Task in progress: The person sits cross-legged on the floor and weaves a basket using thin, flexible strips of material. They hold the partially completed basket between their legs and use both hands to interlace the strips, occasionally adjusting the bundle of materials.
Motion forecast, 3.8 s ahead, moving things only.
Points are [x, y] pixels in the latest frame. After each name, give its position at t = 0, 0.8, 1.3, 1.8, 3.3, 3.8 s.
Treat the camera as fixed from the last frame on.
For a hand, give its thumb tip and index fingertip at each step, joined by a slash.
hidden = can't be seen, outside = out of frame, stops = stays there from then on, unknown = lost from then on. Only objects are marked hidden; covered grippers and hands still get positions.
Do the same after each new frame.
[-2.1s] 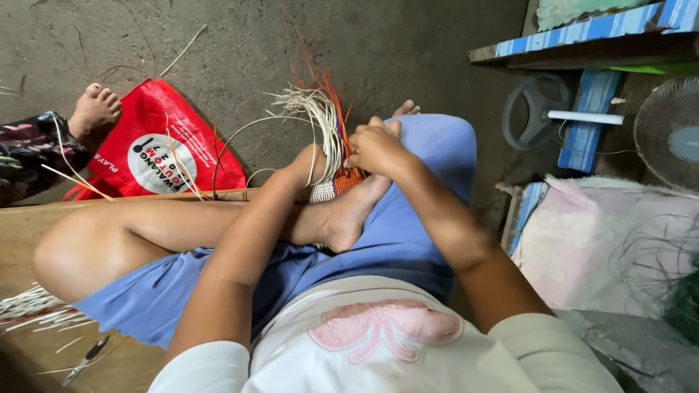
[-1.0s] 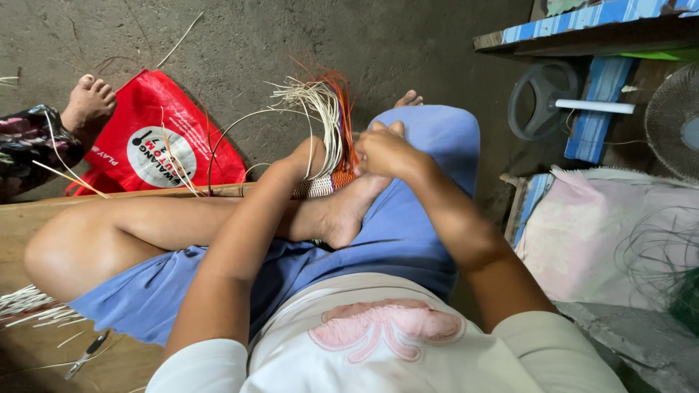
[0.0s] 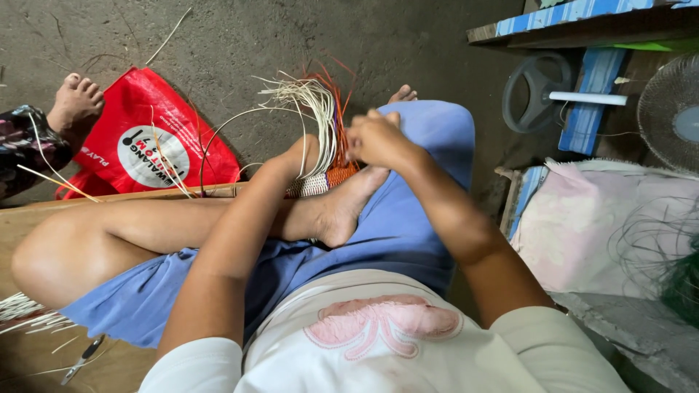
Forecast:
partly woven basket of white and orange strips: [325, 167] [325, 167] [326, 165] [330, 168] [319, 212] [316, 213]
left hand: [334, 150]/[330, 158] [334, 152]/[330, 160] [343, 150]/[337, 153] [344, 149]/[334, 146] [350, 165]/[341, 143] [337, 147]/[326, 122]
right hand: [350, 154]/[353, 150] [352, 161]/[353, 159] [336, 109]/[329, 100] [351, 145]/[355, 138] [343, 172]/[343, 164] [334, 177]/[341, 175]

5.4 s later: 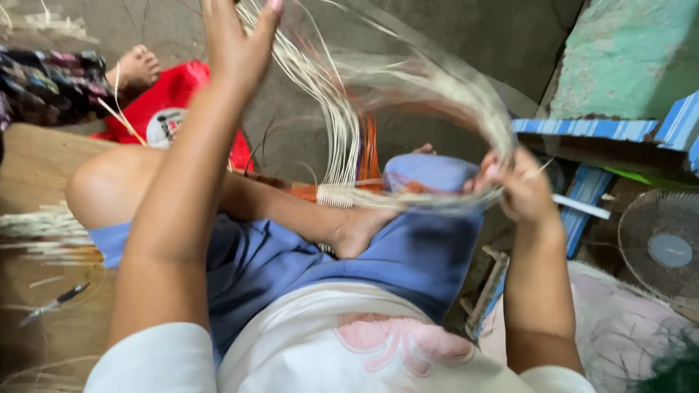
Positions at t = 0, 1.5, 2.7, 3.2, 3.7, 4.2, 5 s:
partly woven basket of white and orange strips: [347, 183] [358, 174] [351, 179] stops
left hand: [282, 16]/outside [402, 197]/[403, 175] [338, 166]/[330, 161] [347, 160]/[338, 155] [323, 83]/[312, 102] [348, 168]/[335, 163] [304, 55]/[303, 58]
right hand: [487, 169]/[484, 162] [387, 216]/[395, 195] [383, 177]/[377, 173] [363, 135]/[364, 123] [362, 59]/[357, 64] [367, 155]/[379, 154] [358, 126]/[364, 107]

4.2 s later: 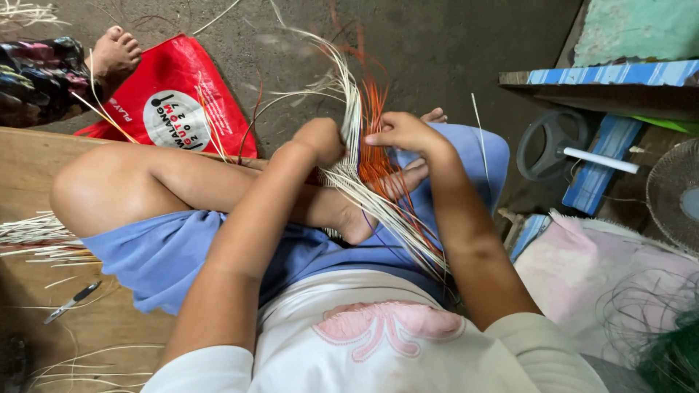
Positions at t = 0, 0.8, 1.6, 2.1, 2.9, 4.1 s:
partly woven basket of white and orange strips: [352, 169] [352, 172] [344, 169] [338, 173] [338, 167] [337, 166]
left hand: [347, 155]/[333, 150] [284, 31]/[284, 34] [319, 166]/[318, 157] [313, 150]/[311, 147] [310, 198]/[309, 193] [376, 184]/[383, 170]
right hand: [367, 139]/[379, 137] [353, 108]/[359, 84] [338, 148]/[337, 142] [329, 158]/[327, 154] [318, 193]/[303, 184] [436, 93]/[429, 90]

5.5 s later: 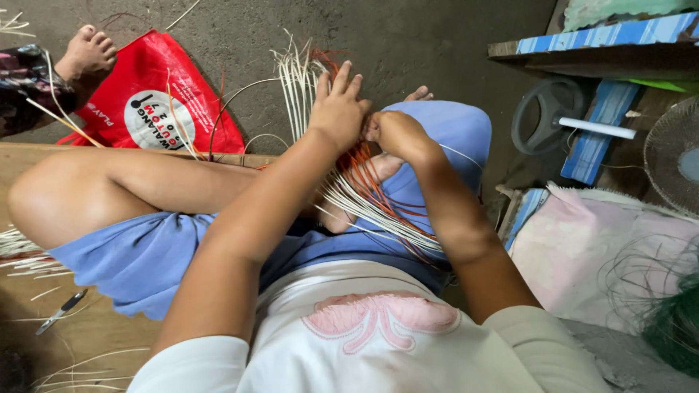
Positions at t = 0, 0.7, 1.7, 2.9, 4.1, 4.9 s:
left hand: [365, 117]/[366, 108] [361, 134]/[357, 128] [395, 130]/[387, 130] [345, 132]/[359, 119] [427, 113]/[432, 112] [352, 128]/[350, 130]
right hand: [375, 120]/[376, 116] [366, 135]/[368, 143] [375, 134]/[374, 130] [364, 141]/[363, 137] [374, 129]/[367, 131] [365, 135]/[363, 131]

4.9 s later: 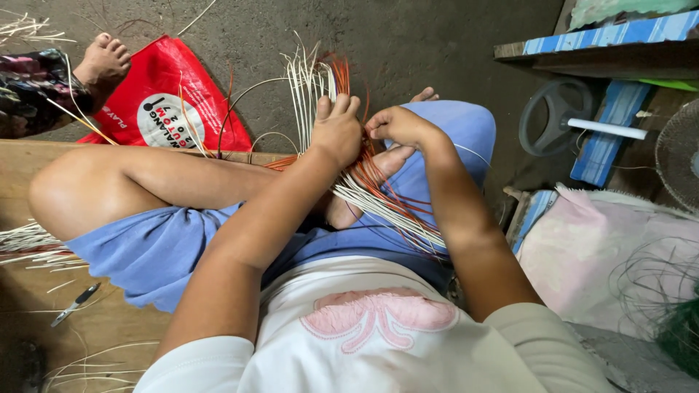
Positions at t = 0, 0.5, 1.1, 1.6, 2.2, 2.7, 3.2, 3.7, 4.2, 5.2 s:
partly woven basket of white and orange strips: [339, 167] [336, 166] [330, 155] [331, 151] [333, 152] [341, 168] [343, 163] [339, 165] [335, 158] [329, 161]
left hand: [356, 129]/[354, 131] [389, 124]/[381, 129] [372, 185]/[367, 183] [369, 175]/[367, 179] [365, 188]/[350, 191] [484, 83]/[485, 94] [363, 125]/[366, 118] [366, 134]/[363, 123] [280, 168]/[267, 165] [258, 153]/[250, 168]
right hand: [369, 137]/[367, 133] [378, 139]/[372, 135] [372, 127]/[368, 124] [389, 99]/[386, 76] [408, 75]/[395, 59] [376, 131]/[370, 130] [376, 128]/[381, 129] [369, 131]/[366, 128] [365, 132]/[363, 128] [371, 138]/[365, 134]

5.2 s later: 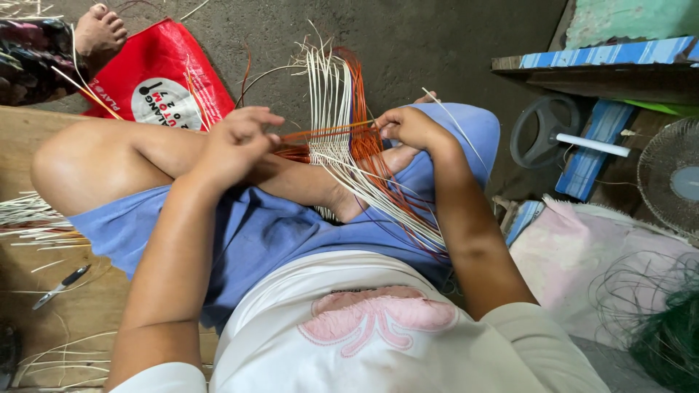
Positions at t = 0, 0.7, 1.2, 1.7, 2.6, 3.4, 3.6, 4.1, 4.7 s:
partly woven basket of white and orange strips: [340, 154] [331, 145] [330, 137] [329, 128] [331, 138] [336, 167] [335, 166] [326, 152] [333, 160]
left hand: [273, 139]/[264, 154] [83, 108]/[64, 114] [86, 110]/[53, 118] [41, 75]/[23, 79] [31, 159]/[43, 162] [56, 210]/[55, 207] [164, 160]/[160, 133] [275, 149]/[273, 139] [183, 114]/[160, 113]
right hand: [380, 135]/[373, 130] [360, 129]/[358, 108] [365, 118]/[367, 106] [372, 102]/[363, 99] [368, 126]/[371, 115] [377, 153]/[376, 149] [375, 152]/[374, 146] [361, 141]/[366, 130] [382, 135]/[372, 139]

